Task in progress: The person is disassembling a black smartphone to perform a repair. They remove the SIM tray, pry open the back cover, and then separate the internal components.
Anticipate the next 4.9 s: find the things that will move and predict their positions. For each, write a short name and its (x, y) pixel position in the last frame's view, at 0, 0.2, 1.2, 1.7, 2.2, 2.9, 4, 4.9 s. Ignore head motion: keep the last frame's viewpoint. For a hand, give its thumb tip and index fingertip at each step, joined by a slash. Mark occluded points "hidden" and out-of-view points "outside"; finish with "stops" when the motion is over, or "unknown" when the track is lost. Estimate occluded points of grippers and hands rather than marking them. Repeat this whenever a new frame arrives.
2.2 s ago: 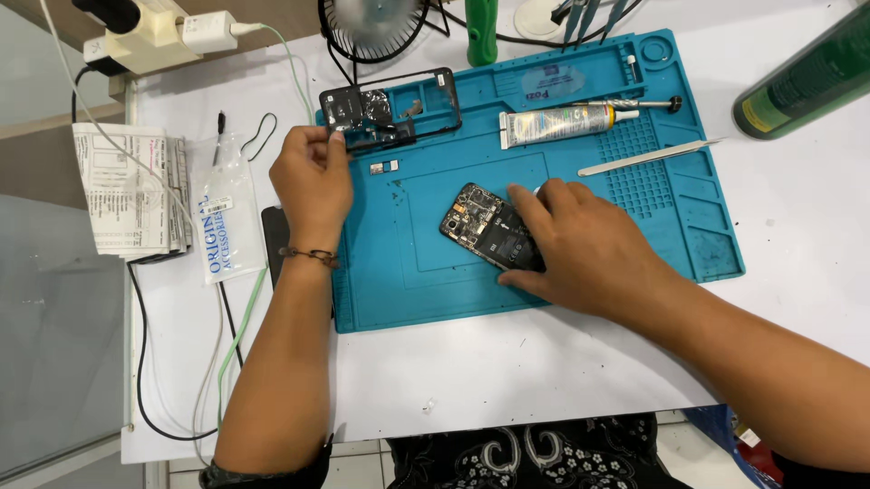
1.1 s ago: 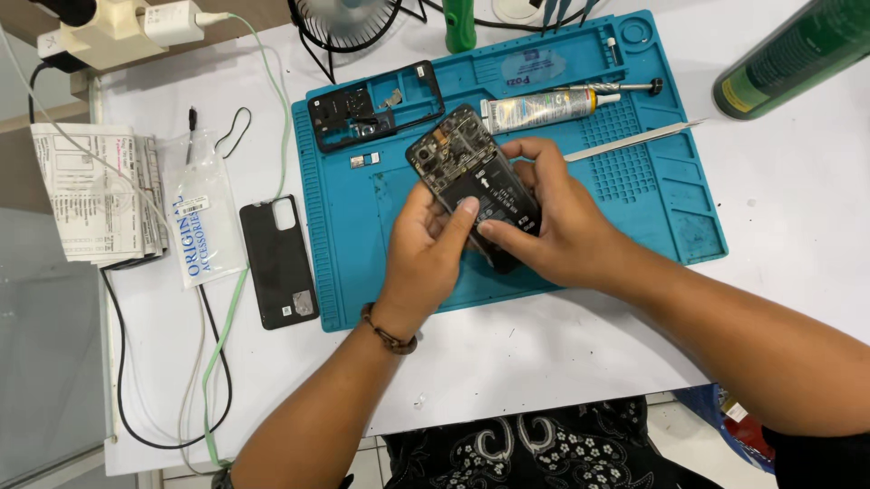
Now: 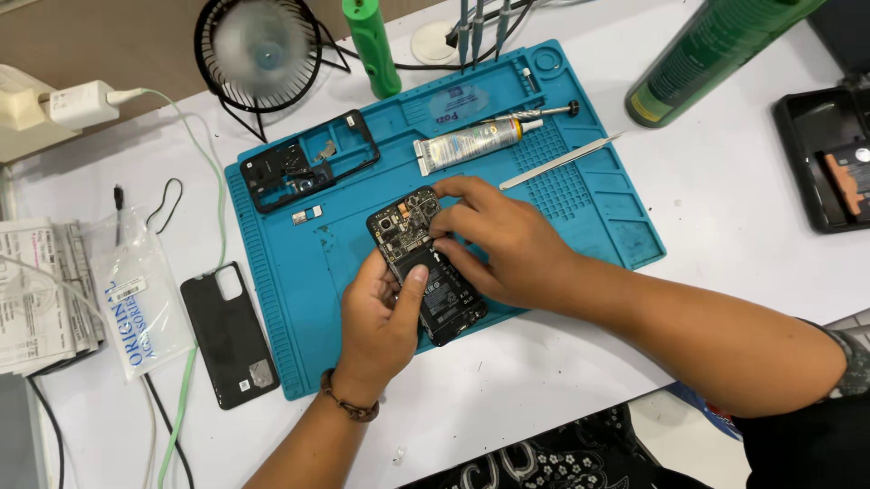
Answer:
left hand: (420, 260)/(427, 244) (423, 261)/(428, 245) (434, 275)/(435, 254) (428, 272)/(426, 246) (447, 281)/(425, 247) (462, 291)/(417, 225) (463, 294)/(419, 225) (462, 292)/(385, 212)
right hand: (443, 238)/(441, 236) (444, 238)/(441, 235) (452, 246)/(446, 239) (451, 249)/(455, 246) (452, 269)/(458, 268) (453, 237)/(459, 229) (450, 245)/(454, 227) (606, 198)/(472, 243)

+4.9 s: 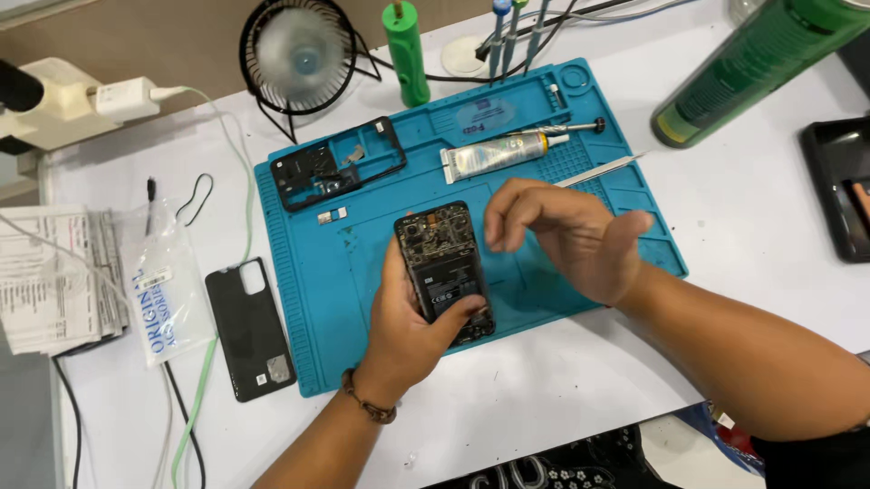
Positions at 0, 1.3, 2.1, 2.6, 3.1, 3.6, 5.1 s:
opened black smartphone body: (444, 272) (454, 275) (458, 275) (449, 273) (435, 270) (426, 262) (434, 255)
small thin metal pry pick: hidden hidden hidden hidden (494, 227) (479, 236) (471, 242)
black phone battery: (450, 287) (456, 290) (464, 290) (456, 289) (442, 283) (434, 274) (442, 271)
left hand: (485, 300)/(413, 217) (488, 310)/(424, 226) (494, 308)/(425, 217) (482, 305)/(413, 214) (454, 284)/(401, 213) (449, 282)/(385, 211) (446, 273)/(427, 229)
right hand: (643, 215)/(501, 252) (476, 250)/(480, 241) (480, 248)/(480, 244) (475, 247)/(472, 226) (493, 231)/(503, 213) (486, 237)/(491, 224) (478, 238)/(481, 244)

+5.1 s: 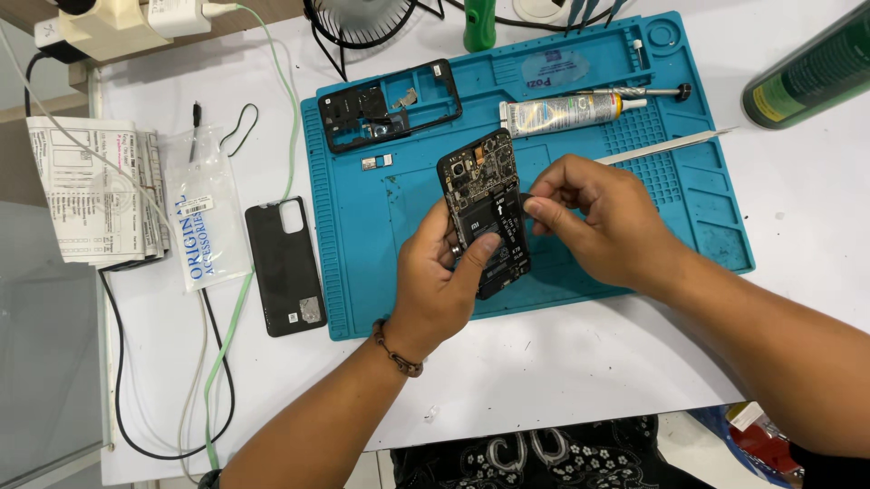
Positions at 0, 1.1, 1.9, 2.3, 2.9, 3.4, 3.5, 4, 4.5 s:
opened black smartphone body: (484, 213) (481, 212) (473, 213) (463, 207) (458, 217) (482, 213) (482, 216) (455, 213) (453, 211)
small thin metal pry pick: (525, 204) (523, 211) hidden hidden hidden hidden hidden (501, 218) (503, 221)
black phone battery: (491, 231) (487, 232) (481, 236) (470, 232) (464, 242) (487, 236) (487, 241) (466, 235) (462, 233)
left hand: (495, 234)/(480, 185) (486, 227)/(483, 187) (469, 230)/(463, 193) (463, 223)/(447, 183) (439, 209)/(434, 182) (410, 209)/(412, 179) (408, 209)/(412, 176) (426, 220)/(439, 188) (427, 217)/(435, 180)
right hand: (533, 201)/(535, 208) (524, 220)/(535, 224) (523, 235)/(531, 232) (531, 223)/(531, 225) (520, 239)/(516, 239) (531, 233)/(527, 241) (527, 234)/(525, 243) (511, 225)/(502, 228) (509, 225)/(502, 216)

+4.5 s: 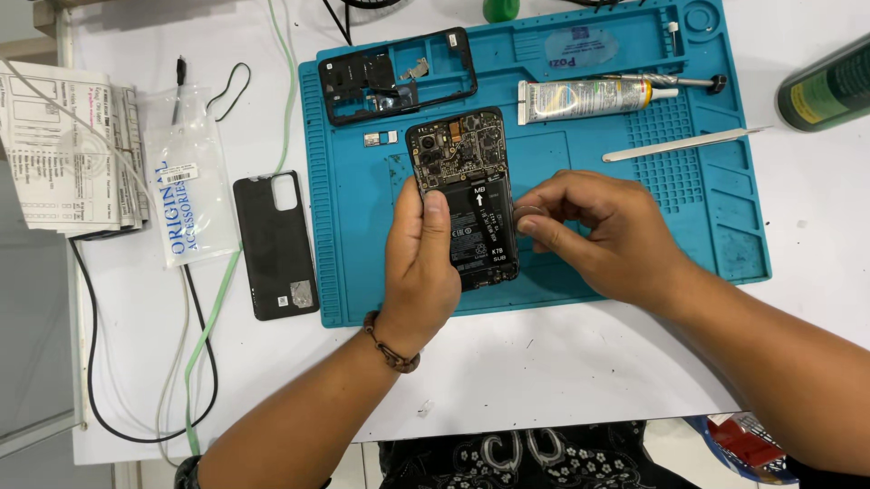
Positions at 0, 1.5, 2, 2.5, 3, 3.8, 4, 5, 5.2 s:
opened black smartphone body: (464, 200) (471, 195) (471, 212) (477, 214) (477, 211) (478, 211) (478, 211) (488, 222) (490, 222)
black phone battery: (472, 224) (480, 223) (480, 236) (480, 239) (482, 238) (481, 243) (482, 244) (482, 254) (483, 253)
left hand: (436, 205)/(446, 164) (446, 201)/(428, 147) (454, 207)/(459, 158) (471, 211)/(468, 160) (435, 213)/(459, 170) (427, 198)/(519, 215) (428, 193)/(523, 220) (453, 227)/(516, 185) (455, 226)/(522, 189)
right hand: (525, 219)/(518, 209) (516, 225)/(531, 218) (512, 251)/(525, 233) (514, 245)/(523, 256) (527, 230)/(539, 247) (510, 235)/(518, 249) (510, 236)/(521, 250) (522, 246)/(533, 245) (522, 247)/(535, 246)

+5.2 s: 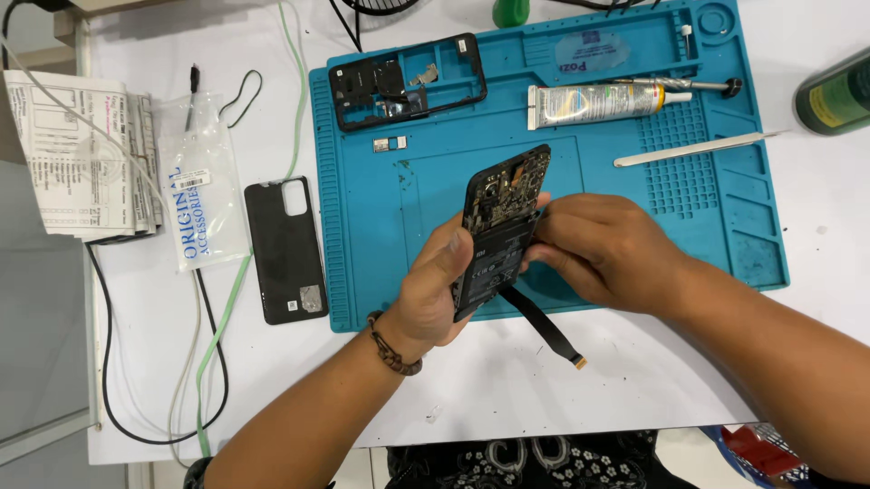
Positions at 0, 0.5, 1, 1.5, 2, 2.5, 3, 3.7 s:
opened black smartphone body: (502, 231) (488, 228) (485, 218) (501, 220) (500, 218) (498, 220) (500, 219) (463, 202)
black phone battery: (495, 262) (486, 257) (488, 246) (502, 244) (502, 240) (505, 245) (508, 242) (516, 265)
left hand: (466, 236)/(534, 196) (460, 235)/(528, 192) (465, 243)/(509, 195) (483, 255)/(522, 198) (480, 255)/(519, 196) (471, 249)/(522, 201) (476, 254)/(524, 202) (438, 219)/(497, 180)
right hand: (534, 255)/(547, 254) (543, 213)/(581, 215) (516, 275)/(517, 195) (504, 277)/(523, 210) (496, 275)/(525, 208) (491, 270)/(529, 221) (486, 279)/(522, 225) (485, 291)/(539, 269)

